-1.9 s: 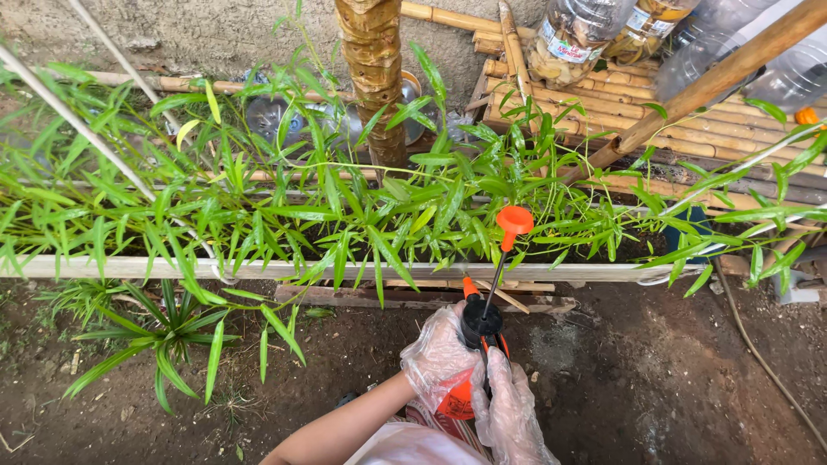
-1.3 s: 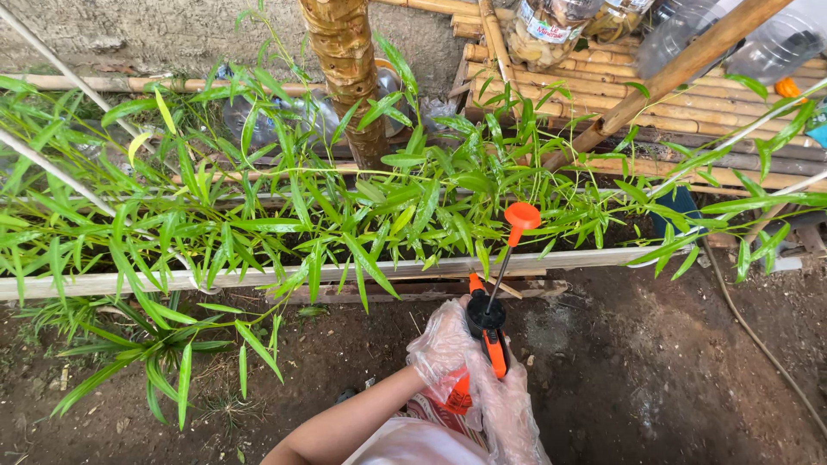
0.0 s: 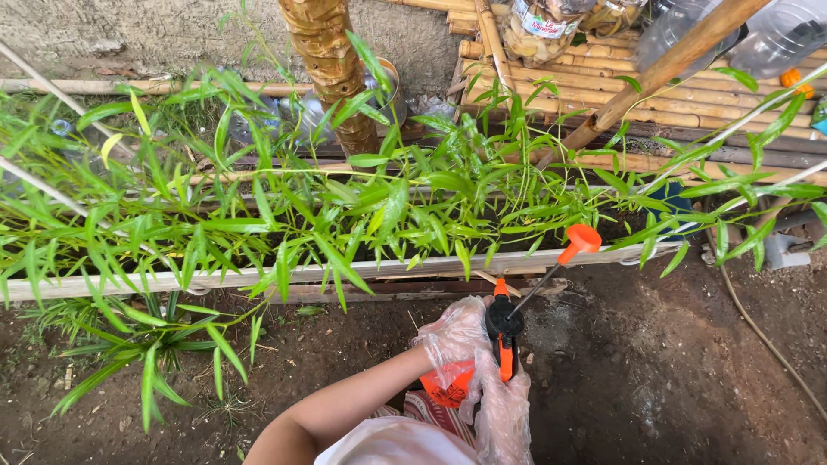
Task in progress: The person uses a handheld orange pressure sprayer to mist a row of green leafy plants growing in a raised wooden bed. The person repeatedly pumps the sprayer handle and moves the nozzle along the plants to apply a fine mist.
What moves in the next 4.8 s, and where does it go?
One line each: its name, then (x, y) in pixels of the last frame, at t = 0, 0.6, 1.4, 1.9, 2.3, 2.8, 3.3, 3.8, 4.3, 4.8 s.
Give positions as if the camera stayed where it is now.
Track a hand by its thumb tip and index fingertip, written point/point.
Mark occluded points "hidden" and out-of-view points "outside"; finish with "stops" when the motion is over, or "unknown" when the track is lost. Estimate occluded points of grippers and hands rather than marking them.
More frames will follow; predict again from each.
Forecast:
orange pressure sprayer: (486, 338) (505, 318) (497, 305) (496, 307) (497, 305) (498, 306) (497, 306) (503, 309) (521, 340) (587, 357)
left hand: (501, 348)/(497, 316) (519, 317)/(514, 294) (513, 301)/(502, 283) (507, 301)/(496, 280) (509, 298)/(500, 275) (519, 301)/(507, 277) (515, 300)/(503, 282) (523, 302)/(514, 282) (530, 329)/(528, 308) (582, 357)/(585, 326)
right hand: (482, 353)/(481, 374) (503, 329)/(501, 333) (496, 317)/(497, 323) (494, 320)/(495, 320) (494, 318)/(494, 321) (495, 317)/(492, 314) (496, 317)/(493, 316) (496, 323)/(498, 326) (518, 349)/(524, 327) (599, 381)/(601, 378)

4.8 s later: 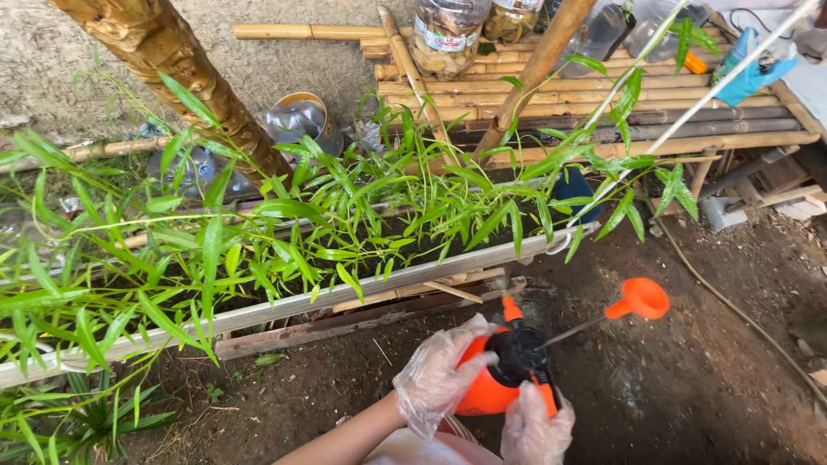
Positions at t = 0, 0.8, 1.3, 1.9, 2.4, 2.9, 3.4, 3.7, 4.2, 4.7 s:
orange pressure sprayer: (504, 363) (594, 370) (504, 377) (422, 371) (331, 431) (306, 452) (306, 460) (305, 446) outside outside
left hand: (489, 365)/(490, 332) (476, 340)/(498, 366) (520, 423)/(534, 373) (420, 403)/(435, 362) (344, 412)/(362, 408) (309, 448)/(327, 449) (323, 451)/(339, 455) (304, 440)/(321, 439) (261, 448)/(287, 448) (239, 456)/(265, 464)
right hand: (527, 385)/(529, 382) (610, 412)/(614, 405) (558, 401)/(564, 384) (471, 377)/(468, 365) (356, 450)/(349, 426) outside/(302, 457) outside outside outside outside

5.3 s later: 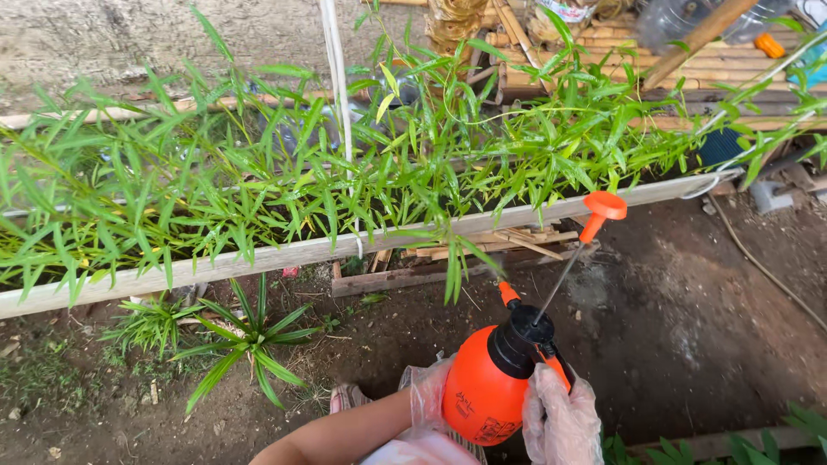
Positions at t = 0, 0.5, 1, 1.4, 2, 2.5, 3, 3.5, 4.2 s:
orange pressure sprayer: (501, 366) (501, 338) (512, 332) (515, 319) (513, 319) (504, 333) (495, 359) (443, 364) (324, 350)
left hand: (482, 354)/(500, 373) (462, 296)/(471, 302) (492, 268)/(511, 272) (500, 264)/(512, 275) (502, 252)/(516, 266) (497, 277)/(507, 273) (473, 329)/(476, 334) (450, 416)/(470, 401) (374, 360)/(375, 347)
right hand: (541, 367)/(535, 376) (529, 332)/(527, 350) (532, 318)/(529, 333) (532, 314)/(537, 329) (526, 311)/(524, 322) (521, 322)/(522, 340) (537, 360)/(522, 368) (489, 390)/(481, 375) (354, 440)/(352, 359)

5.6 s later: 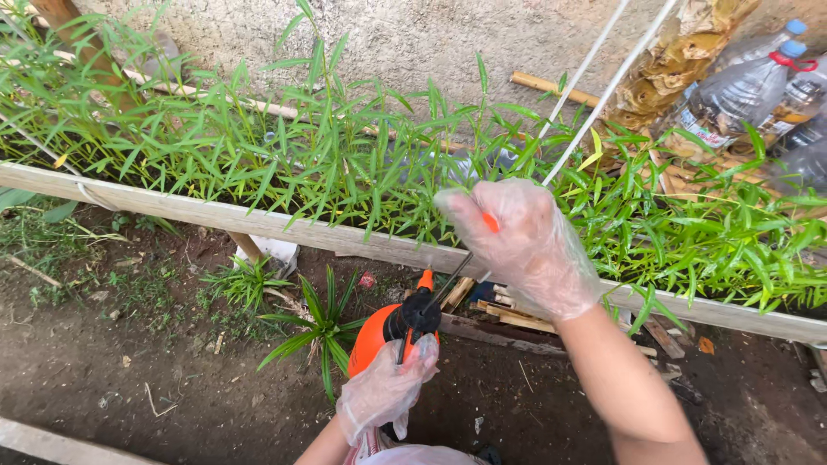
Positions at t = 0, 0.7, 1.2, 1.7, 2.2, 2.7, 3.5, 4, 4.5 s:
orange pressure sprayer: (398, 331) (404, 324) (401, 331) (399, 321) (392, 325) (392, 310) (396, 324) (412, 319) (457, 333)
left hand: (427, 358)/(410, 362) (451, 359)/(430, 351) (441, 367)/(433, 364) (422, 344)/(411, 338) (419, 345)/(421, 343) (418, 330)/(414, 341) (432, 319)/(428, 359) (450, 334)/(432, 341) (447, 370)/(451, 352)
right hand: (462, 232)/(452, 213) (486, 239)/(471, 215) (474, 231)/(478, 230) (431, 248)/(425, 235) (410, 238)/(412, 228) (408, 204)/(433, 228) (461, 336)/(435, 344) (456, 320)/(438, 337) (466, 348)/(443, 348)

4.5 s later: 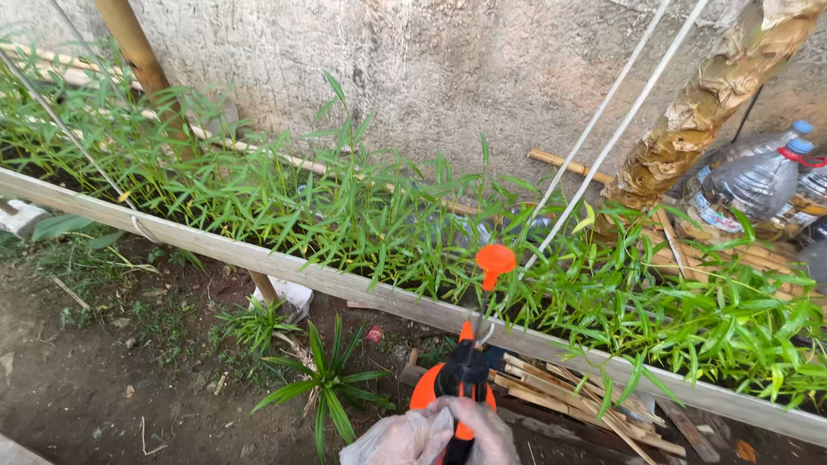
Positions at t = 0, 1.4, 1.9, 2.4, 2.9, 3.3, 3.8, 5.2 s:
orange pressure sprayer: (457, 391) (494, 376) (480, 377) (443, 375) (434, 386) (442, 390) (461, 408) (452, 371)
left hand: (444, 428)/(449, 410) (415, 403)/(427, 428) (434, 389)/(486, 403) (395, 388)/(442, 383) (400, 380)/(450, 376) (412, 389)/(457, 391) (422, 413)/(454, 424) (435, 392)/(452, 406)
right hand: (466, 408)/(443, 408) (515, 401)/(513, 398) (498, 397)/(492, 389) (468, 404)/(467, 399) (493, 416)/(463, 402) (496, 414)/(461, 423) (505, 413)/(486, 423) (476, 353)/(460, 369)

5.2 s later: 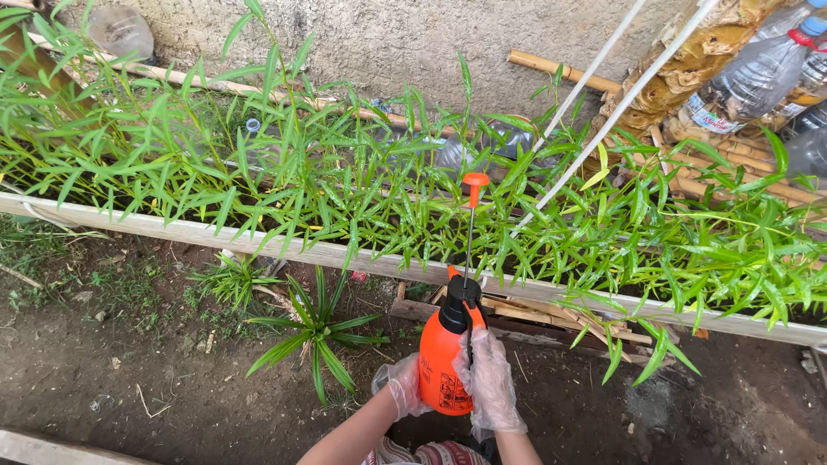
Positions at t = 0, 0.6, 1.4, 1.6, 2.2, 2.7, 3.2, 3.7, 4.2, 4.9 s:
orange pressure sprayer: (451, 336) (451, 334) (449, 333) (448, 337) (448, 377) (430, 386) (439, 395) (462, 389) (459, 392) (437, 389)
left hand: (432, 350)/(452, 360) (432, 351)/(449, 360) (427, 348)/(444, 358) (423, 348)/(440, 354) (442, 361)/(467, 368) (378, 356)/(416, 361) (421, 390)/(451, 373) (431, 388)/(456, 389) (430, 397)/(453, 400) (381, 375)/(417, 381)
right hand: (480, 328)/(463, 343) (483, 327)/(467, 340) (481, 327)/(462, 343) (479, 334)/(463, 349) (481, 398)/(463, 393) (476, 431)/(456, 435) (478, 413)/(463, 413) (507, 411)/(485, 432) (516, 404)/(478, 422) (451, 441)/(449, 441)

